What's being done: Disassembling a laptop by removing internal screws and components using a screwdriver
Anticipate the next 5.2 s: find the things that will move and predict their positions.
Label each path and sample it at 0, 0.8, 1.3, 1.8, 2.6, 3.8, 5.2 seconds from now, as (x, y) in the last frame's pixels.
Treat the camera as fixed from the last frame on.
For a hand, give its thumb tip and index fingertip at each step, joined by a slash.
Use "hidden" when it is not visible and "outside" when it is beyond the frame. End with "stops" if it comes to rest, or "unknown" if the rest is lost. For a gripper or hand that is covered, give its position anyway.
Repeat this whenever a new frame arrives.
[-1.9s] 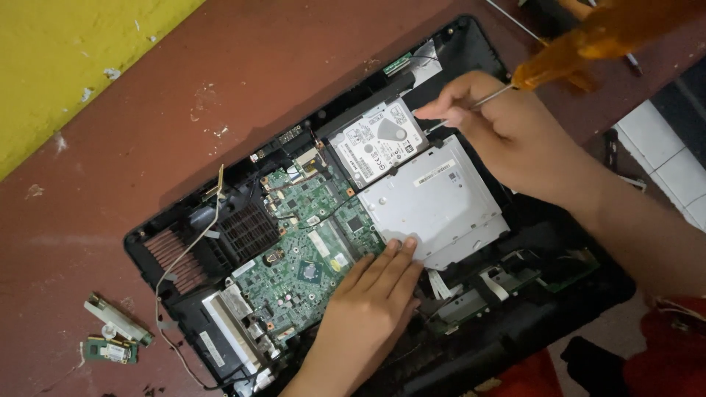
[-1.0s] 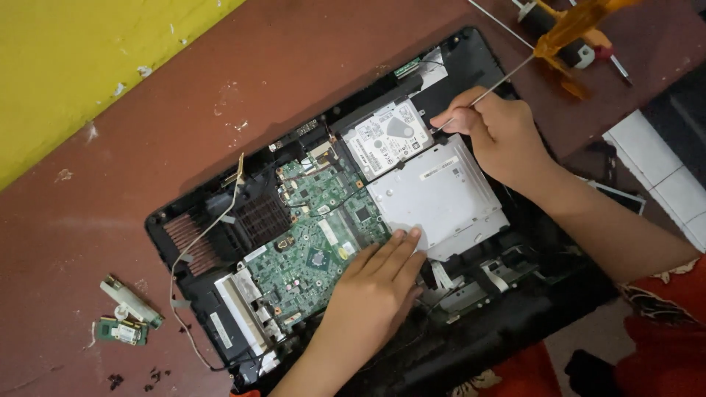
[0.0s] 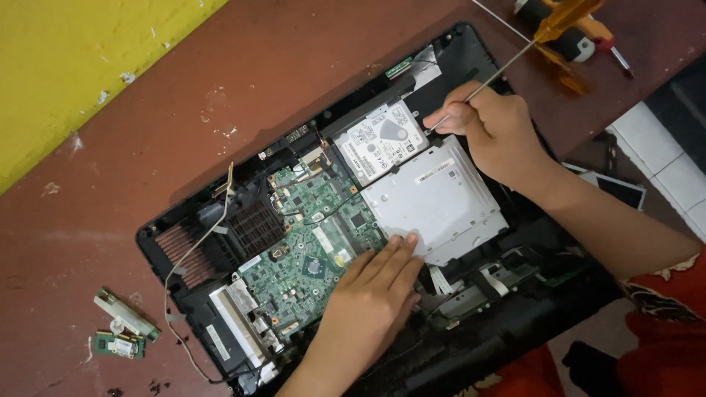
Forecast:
long screwdriver with amber handle: (537, 40) (499, 87) (514, 76) (517, 58) (486, 146) (297, 254) (554, 109)
left hand: (412, 297)/(415, 256) (413, 297)/(417, 257) (414, 296)/(417, 256) (415, 297)/(417, 256) (337, 323)/(297, 305) (145, 367)/(125, 356) (293, 346)/(280, 320)
right hand: (452, 104)/(447, 112) (449, 129)/(442, 111) (450, 121)/(444, 108) (450, 118)/(446, 107) (423, 227)/(424, 204) (292, 278)/(295, 287) (452, 158)/(448, 159)

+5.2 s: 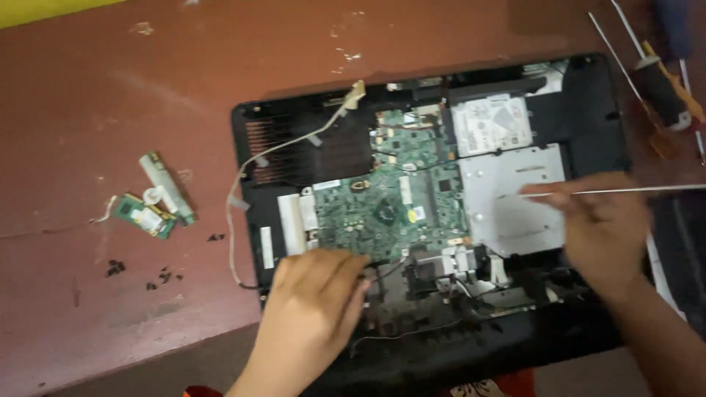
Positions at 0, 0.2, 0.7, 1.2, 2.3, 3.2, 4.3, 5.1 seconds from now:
long screwdriver with amber handle: (673, 189) (616, 178) (559, 196) (571, 161) (547, 150) (559, 172) (560, 143) (576, 140)
tiny screw: (462, 193) (462, 193) (462, 187) (459, 178) (453, 174) stops
left hand: (363, 290)/(364, 262) (416, 313)/(416, 281) (335, 267)/(330, 248) (334, 262)/(327, 247) (331, 263)/(325, 248) (334, 263)/(327, 246) (334, 258)/(327, 240) (336, 257)/(328, 241)
right hand: (551, 192)/(548, 192) (506, 195)/(491, 188) (488, 197)/(485, 180) (489, 174)/(483, 168) (492, 183)/(481, 153) (489, 179)/(487, 153) (486, 162)/(484, 153) (504, 163)/(482, 165)

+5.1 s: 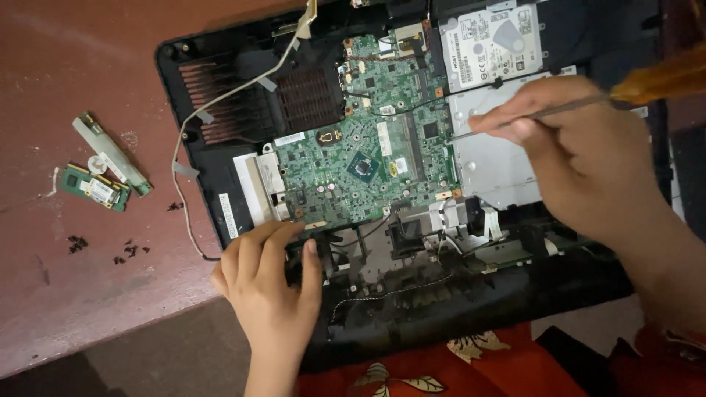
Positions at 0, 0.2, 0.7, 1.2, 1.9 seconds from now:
long screwdriver with amber handle: (616, 94) (680, 105) (476, 132) (429, 162) (440, 161)
tiny screw: (450, 138) (451, 153) (327, 269) hidden hidden
left hand: (311, 244)/(299, 226) (312, 246)/(299, 228) (322, 290)/(298, 278) (181, 279)/(167, 286) (181, 261)/(161, 254)
right hand: (512, 126)/(483, 130) (538, 136)/(547, 121) (432, 192)/(420, 180) (406, 197)/(400, 187) (422, 188)/(411, 177)

